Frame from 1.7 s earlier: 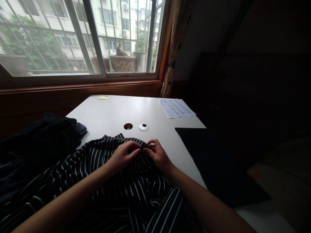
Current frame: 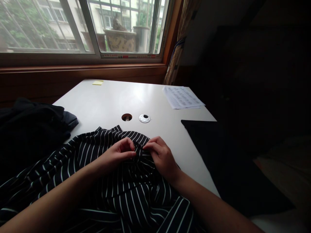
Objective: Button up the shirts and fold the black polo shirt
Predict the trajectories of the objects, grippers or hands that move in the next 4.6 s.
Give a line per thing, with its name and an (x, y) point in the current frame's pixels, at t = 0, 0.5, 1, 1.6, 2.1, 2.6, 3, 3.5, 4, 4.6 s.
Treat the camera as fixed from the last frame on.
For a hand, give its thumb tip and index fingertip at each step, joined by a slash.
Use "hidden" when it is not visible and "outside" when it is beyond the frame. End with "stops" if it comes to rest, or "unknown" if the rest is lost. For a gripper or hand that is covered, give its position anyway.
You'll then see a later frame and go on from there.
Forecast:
right hand: (152, 148)/(144, 150) (149, 158)/(148, 152) (142, 157)/(141, 154) (143, 156)/(143, 157) (145, 156)/(144, 157) stops

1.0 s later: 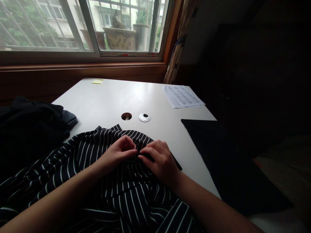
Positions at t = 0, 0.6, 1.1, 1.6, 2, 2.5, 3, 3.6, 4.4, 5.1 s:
left hand: (137, 152)/(133, 147) (137, 152)/(134, 150) (137, 153)/(134, 150) (137, 153)/(134, 150) (137, 153)/(134, 151) (137, 154)/(134, 151) (137, 154)/(134, 151) (137, 153)/(137, 150) (140, 155)/(139, 154) (139, 153)/(137, 153)

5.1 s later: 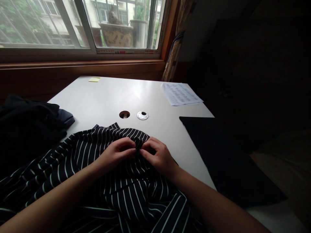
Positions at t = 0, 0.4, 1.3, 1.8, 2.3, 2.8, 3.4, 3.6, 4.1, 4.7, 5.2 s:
black shirt with white stripes: (120, 180) (120, 180) (120, 181) (120, 182) (120, 182) (119, 184) (119, 184) (119, 184) (113, 191) (118, 170) (111, 190)
left hand: (137, 151)/(135, 151) (137, 151)/(136, 152) (136, 153)/(142, 153) (133, 157)/(139, 161) (135, 150)/(136, 145) (136, 149)/(135, 151) (130, 142)/(130, 142) (128, 140)/(129, 139) (127, 146)/(131, 143) (148, 211)/(150, 216) outside
right hand: (142, 151)/(143, 152) (142, 151)/(143, 153) (145, 149)/(141, 140) (144, 149)/(135, 141) (144, 149)/(140, 147) (147, 146)/(144, 147) (159, 133)/(158, 133) (161, 133)/(160, 132) (147, 146)/(148, 150) (223, 102)/(233, 93) (152, 181)/(148, 167)

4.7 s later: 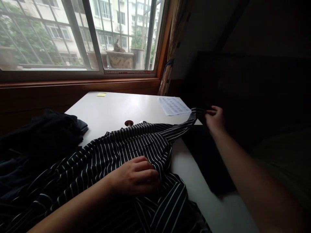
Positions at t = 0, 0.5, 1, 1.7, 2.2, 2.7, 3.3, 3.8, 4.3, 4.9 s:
black shirt with white stripes: (124, 172) (126, 177) (129, 191) (131, 189) (131, 182) (129, 177) (130, 165) (130, 162) (129, 162) (129, 165)
left hand: (155, 182)/(156, 184) outside/(150, 213) unknown
right hand: (203, 113)/(209, 107) (155, 172)/(151, 162) (184, 191)/(181, 191) (145, 147)/(141, 143) (145, 144)/(147, 145) (129, 138)/(128, 134) (133, 138)/(131, 131) (139, 133)/(137, 129) (128, 140)/(127, 139) (129, 142)/(128, 143)

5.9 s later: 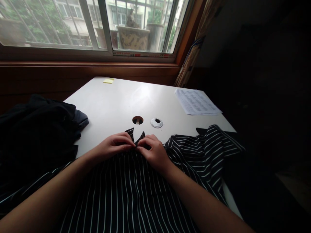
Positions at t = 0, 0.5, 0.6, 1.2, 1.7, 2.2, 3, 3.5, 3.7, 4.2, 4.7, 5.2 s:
left hand: (132, 146)/(135, 148) (133, 147)/(133, 144) (133, 147)/(135, 144) (126, 135)/(128, 134) (125, 137)/(126, 137) (138, 158)/(133, 162) (137, 155)/(136, 155) (136, 153)/(135, 153) (136, 153)/(134, 153) (137, 156)/(135, 155) stops
right hand: (138, 148)/(139, 148) (140, 147)/(138, 146) (141, 147)/(138, 146) (156, 133)/(154, 131) (142, 147)/(139, 146) (148, 140)/(144, 139) (139, 161)/(140, 157) (140, 157)/(140, 154) (139, 159)/(139, 155) (139, 158)/(139, 156) stops

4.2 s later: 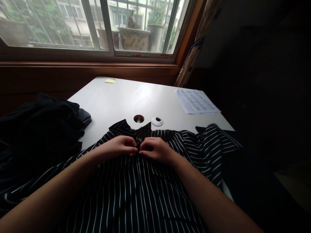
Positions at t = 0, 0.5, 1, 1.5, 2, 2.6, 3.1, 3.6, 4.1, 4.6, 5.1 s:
black shirt with white stripes: (138, 183) (138, 182) (138, 182) (138, 182) (138, 182) (139, 182) (139, 183) (138, 185) (136, 186) (134, 190) (135, 193)
left hand: (139, 151)/(137, 151) (138, 152)/(137, 152) (137, 152)/(136, 152) (137, 151)/(137, 151) (138, 152)/(138, 150) (138, 151)/(137, 152) (138, 153)/(138, 153) (138, 150)/(138, 150) (132, 140)/(132, 140) (134, 154)/(130, 156) (135, 160)/(131, 160)
right hand: (141, 154)/(141, 152) (141, 153)/(141, 152) (141, 152)/(141, 151) (141, 151)/(141, 151) (142, 151)/(141, 151) (142, 154)/(137, 141) (146, 149)/(144, 147) (158, 147)/(155, 146) (160, 169)/(154, 158) (156, 180)/(149, 160) (145, 162)/(144, 161)

